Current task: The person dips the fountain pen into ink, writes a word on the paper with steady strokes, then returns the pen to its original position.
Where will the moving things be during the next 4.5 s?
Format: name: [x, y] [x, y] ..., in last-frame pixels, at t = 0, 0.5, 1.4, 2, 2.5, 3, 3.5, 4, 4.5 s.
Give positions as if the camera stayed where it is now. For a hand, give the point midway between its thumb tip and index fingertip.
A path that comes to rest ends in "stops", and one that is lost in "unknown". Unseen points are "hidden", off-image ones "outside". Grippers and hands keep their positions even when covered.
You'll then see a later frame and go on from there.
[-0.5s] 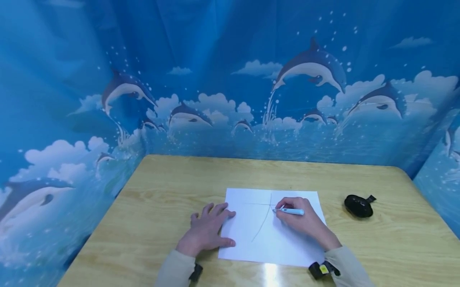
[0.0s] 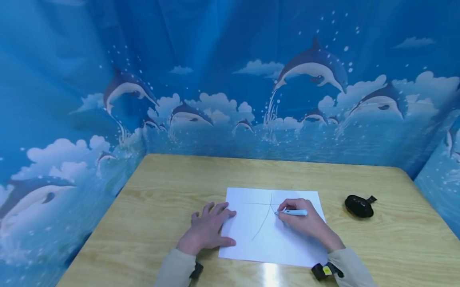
light blue fountain pen: [292, 213] [294, 215] [297, 220] [299, 222] [301, 223] [304, 225] [307, 227] [308, 227] [322, 218]
right hand: [278, 213] [279, 217] [282, 222] [283, 224] [286, 228] [288, 232] [291, 235] [293, 236] [302, 210]

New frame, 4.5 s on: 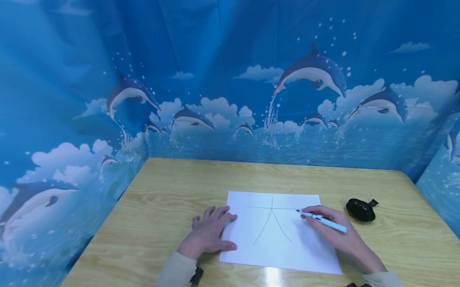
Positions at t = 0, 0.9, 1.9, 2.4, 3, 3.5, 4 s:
light blue fountain pen: [323, 221] [359, 213] [385, 216] [386, 217] [388, 211] [383, 212] [378, 213]
right hand: [302, 213] [348, 205] [383, 217] [391, 221] [395, 220] [387, 220] [384, 220]

